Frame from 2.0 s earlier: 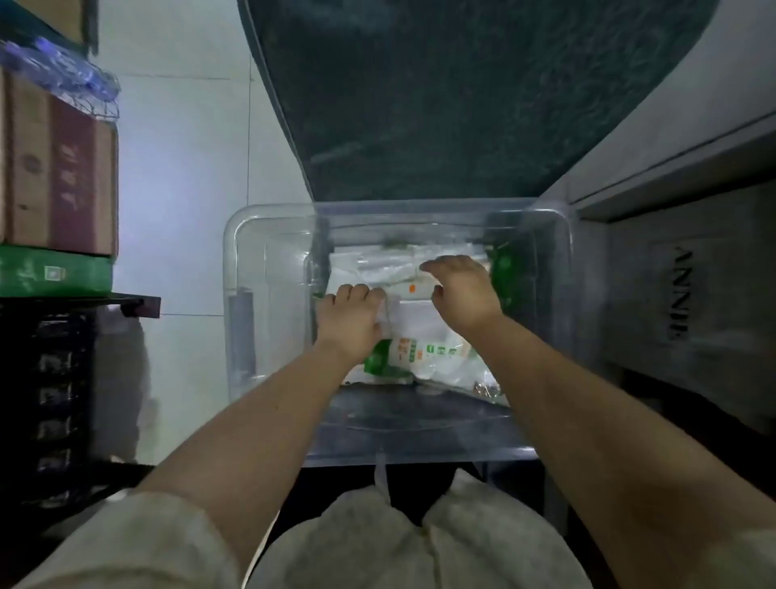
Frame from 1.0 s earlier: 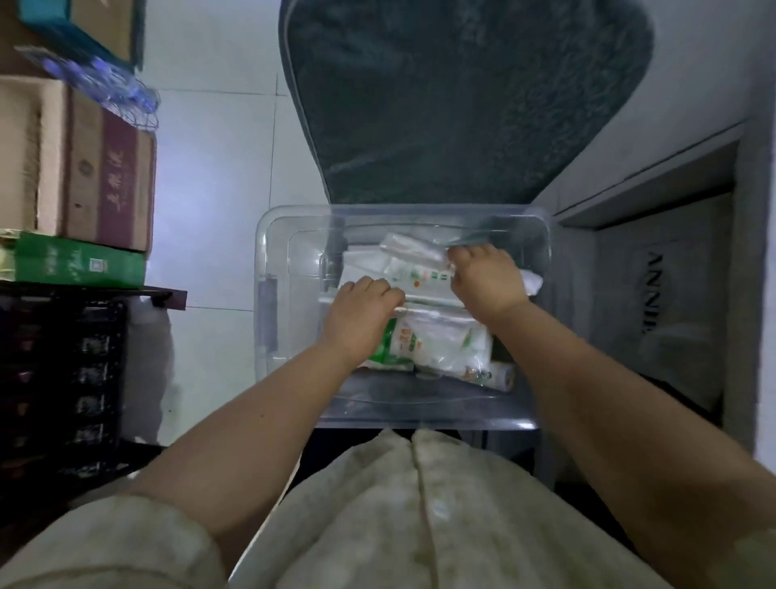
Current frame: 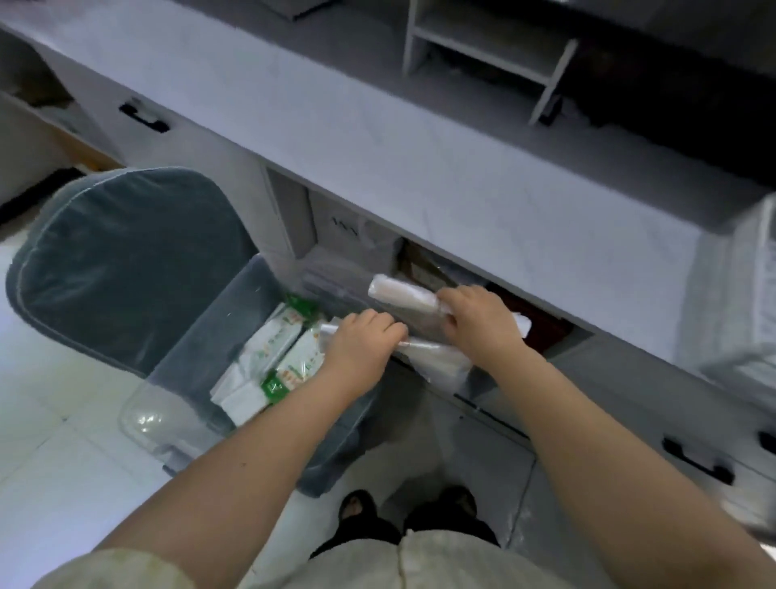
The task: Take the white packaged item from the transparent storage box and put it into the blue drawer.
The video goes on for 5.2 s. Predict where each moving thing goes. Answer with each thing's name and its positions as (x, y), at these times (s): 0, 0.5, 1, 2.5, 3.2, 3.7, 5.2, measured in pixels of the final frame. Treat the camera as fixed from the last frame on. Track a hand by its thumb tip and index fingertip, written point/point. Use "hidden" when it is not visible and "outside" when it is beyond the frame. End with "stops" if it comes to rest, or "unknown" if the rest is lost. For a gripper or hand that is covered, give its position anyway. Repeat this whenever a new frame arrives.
banded bundle of white plastic bags: (439, 305) outside outside outside outside outside outside
banded bundle of translucent plastic bags: (410, 347) outside outside outside outside outside outside
left hand: (383, 352)/(392, 342) outside outside outside outside outside outside
right hand: (444, 318)/(440, 298) outside outside outside outside outside outside

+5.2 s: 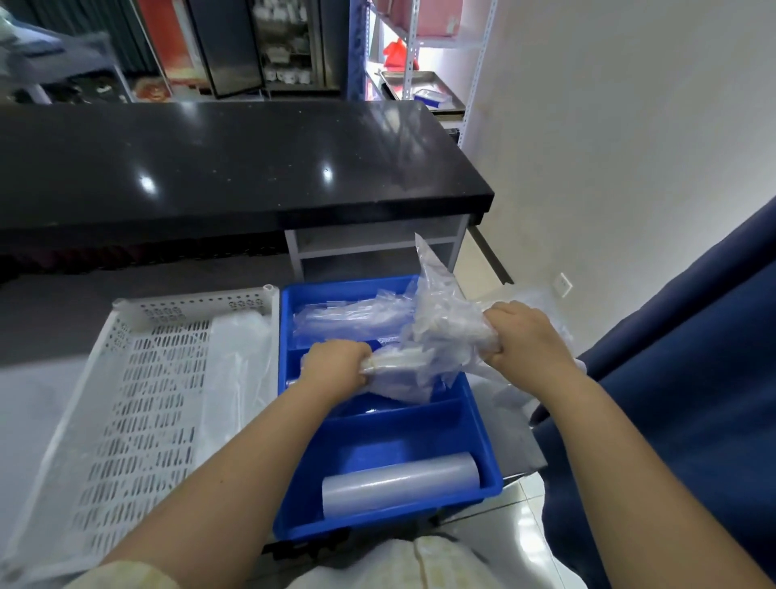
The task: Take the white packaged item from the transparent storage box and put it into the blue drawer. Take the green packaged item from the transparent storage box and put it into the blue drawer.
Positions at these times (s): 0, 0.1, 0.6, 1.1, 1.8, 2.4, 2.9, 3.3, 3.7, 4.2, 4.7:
banded bundle of white plastic bags: (378, 362) (375, 358) (326, 365) hidden hidden hidden hidden hidden hidden hidden hidden
banded bundle of translucent plastic bags: (388, 384) (384, 381) (331, 385) hidden hidden hidden hidden hidden hidden hidden hidden
large crumpled wad of clear plastic bags: (479, 330) (471, 330) (372, 320) (374, 372) (367, 377) (376, 377) (368, 375) stops
left hand: (364, 374)/(361, 369) (360, 368)/(363, 358) (285, 327)/(271, 289) (350, 391)/(348, 351) (342, 375)/(343, 351) (352, 391)/(354, 381) (302, 350)/(305, 319) (5, 464)/outside outside unknown
right hand: (481, 346)/(484, 334) (472, 346)/(475, 334) (373, 335)/(373, 323) (364, 399)/(368, 390) (379, 379)/(373, 353) (399, 383)/(392, 373) (353, 342)/(339, 332) (74, 433)/(50, 418) outside outside outside

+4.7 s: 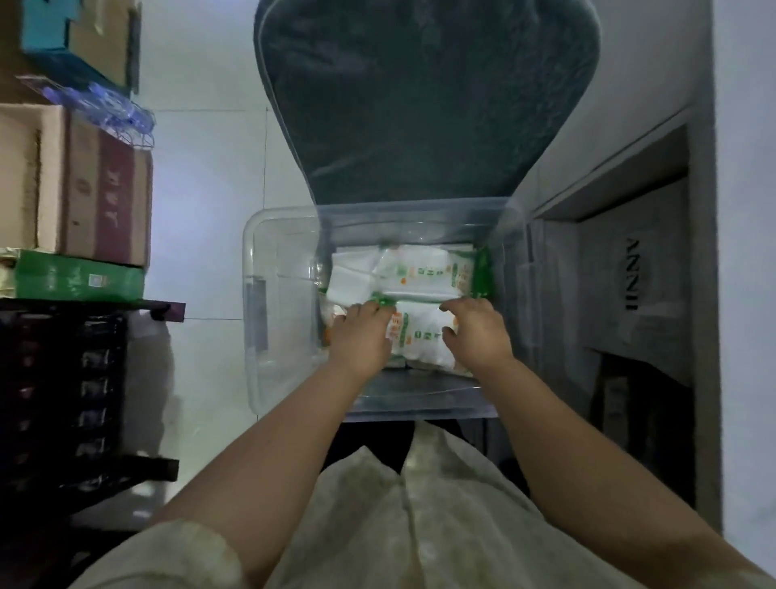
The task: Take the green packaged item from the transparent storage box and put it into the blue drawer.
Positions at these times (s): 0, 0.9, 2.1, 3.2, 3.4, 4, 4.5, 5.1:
green and white disposable glove packs: (427, 333) (418, 332) (417, 309) hidden hidden hidden hidden hidden
left hand: (383, 338)/(390, 305) (403, 367)/(413, 350) (387, 303)/(413, 288) unknown
right hand: (450, 330)/(443, 307) (456, 332)/(456, 315) (472, 341)/(475, 323) unknown

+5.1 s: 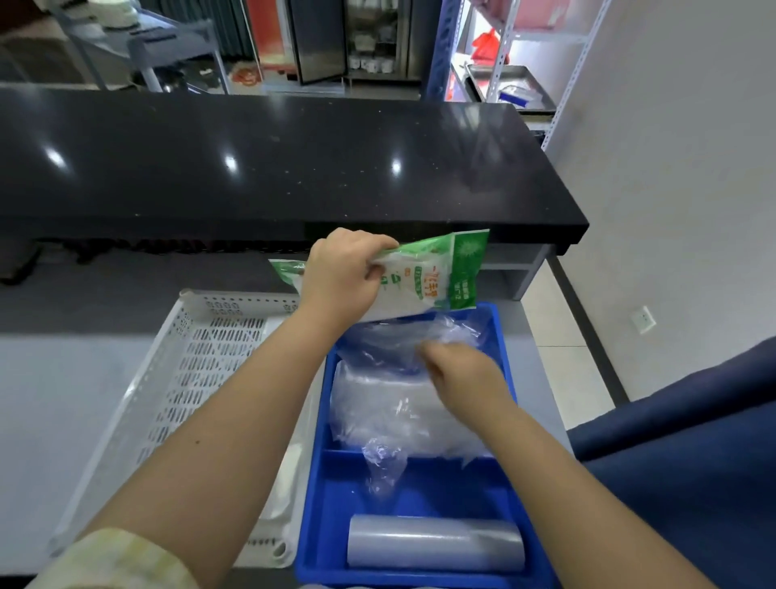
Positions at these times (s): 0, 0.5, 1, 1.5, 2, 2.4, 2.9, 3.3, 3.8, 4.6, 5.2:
narrow wad of clear plastic bags: (406, 340) (408, 343) (408, 345) (416, 341) (446, 373) (452, 372) (448, 364) (415, 343) (423, 352) (413, 356) (413, 356)
green and white disposable glove packs: (388, 278) (390, 276) (390, 274) (392, 269) (424, 299) (420, 311) stops
left hand: (373, 266)/(389, 243) (378, 262)/(392, 240) (378, 259)/(393, 239) (380, 253)/(394, 231) (421, 278)/(438, 260) (418, 294)/(436, 277) (421, 307)/(426, 273) (401, 352)/(412, 329) (404, 367)/(413, 346) (385, 318)/(387, 302) (18, 448)/(13, 416)
right hand: (433, 370)/(424, 364) (409, 348)/(408, 326) (418, 353)/(399, 327) (426, 348)/(414, 332) (453, 384)/(439, 365) (462, 395)/(452, 369) (460, 381)/(450, 361) (417, 361)/(410, 334) (439, 365)/(433, 352) (425, 338)/(418, 317) (88, 424)/(74, 399)

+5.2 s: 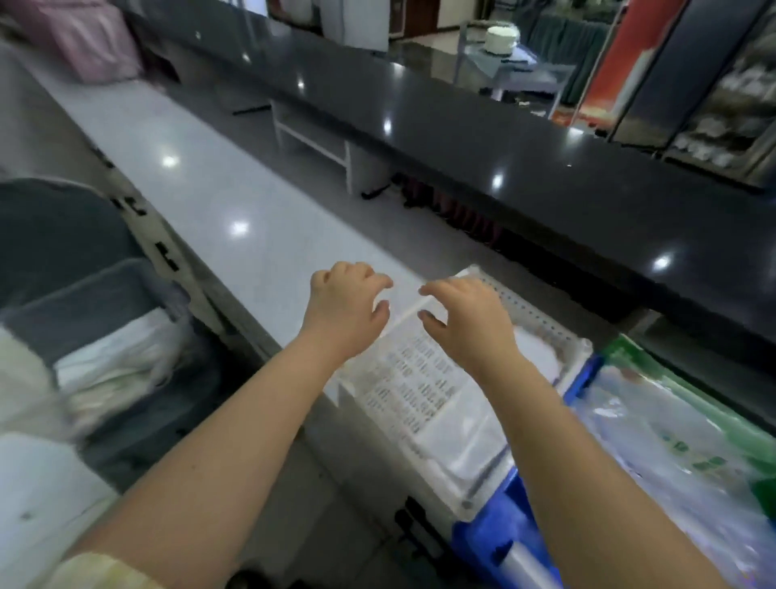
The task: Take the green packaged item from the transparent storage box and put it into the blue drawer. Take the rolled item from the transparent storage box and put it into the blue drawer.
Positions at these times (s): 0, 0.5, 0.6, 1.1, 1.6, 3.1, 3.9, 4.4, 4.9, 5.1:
roll with orange-dotted label: hidden hidden (157, 351) (157, 351) (157, 351) (11, 286) (277, 414) (518, 475) (629, 501) (625, 499)
roll with orange-dotted label and brown logo: hidden hidden hidden (73, 321) (147, 350) (65, 327) (298, 529) outside (595, 587) (592, 585)
left hand: (383, 301)/(388, 281) (16, 293)/(24, 274) outside (4, 329)/(9, 317) (94, 355)/(100, 345) (11, 301)/(22, 278) (286, 424)/(314, 389) (501, 473)/(541, 441) (591, 507)/(635, 477) (588, 505)/(628, 475)
right hand: (423, 315)/(425, 295) (78, 290)/(73, 277) (41, 294)/(37, 280) (60, 302)/(57, 297) (142, 342)/(143, 340) (57, 336)/(54, 312) (260, 572)/(276, 535) outside outside/(619, 563) outside/(607, 568)

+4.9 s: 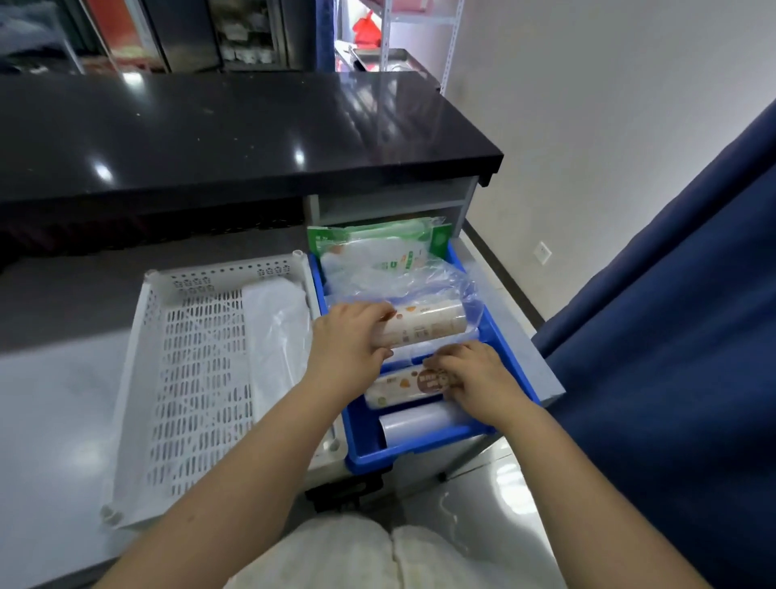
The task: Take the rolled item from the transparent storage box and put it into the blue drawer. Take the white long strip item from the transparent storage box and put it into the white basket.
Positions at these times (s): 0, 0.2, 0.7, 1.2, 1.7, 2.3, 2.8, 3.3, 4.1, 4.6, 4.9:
roll with orange-dotted label: (398, 325) (396, 327) (399, 334) (373, 350) (459, 412) (438, 465) (438, 465) hidden hidden hidden hidden
plain white plastic roll: (436, 420) (436, 420) (443, 415) (447, 390) (501, 318) (453, 406) (447, 474) hidden hidden hidden hidden
left hand: (390, 350)/(390, 308) (388, 351)/(387, 311) (385, 362)/(373, 318) (357, 369)/(345, 327) (448, 414)/(444, 373) (330, 421)/(320, 391) outside unknown
right hand: (445, 389)/(426, 359) (436, 392)/(424, 368) (428, 422)/(417, 395) (433, 406)/(420, 372) (473, 328)/(470, 291) (410, 402)/(399, 374) outside unknown

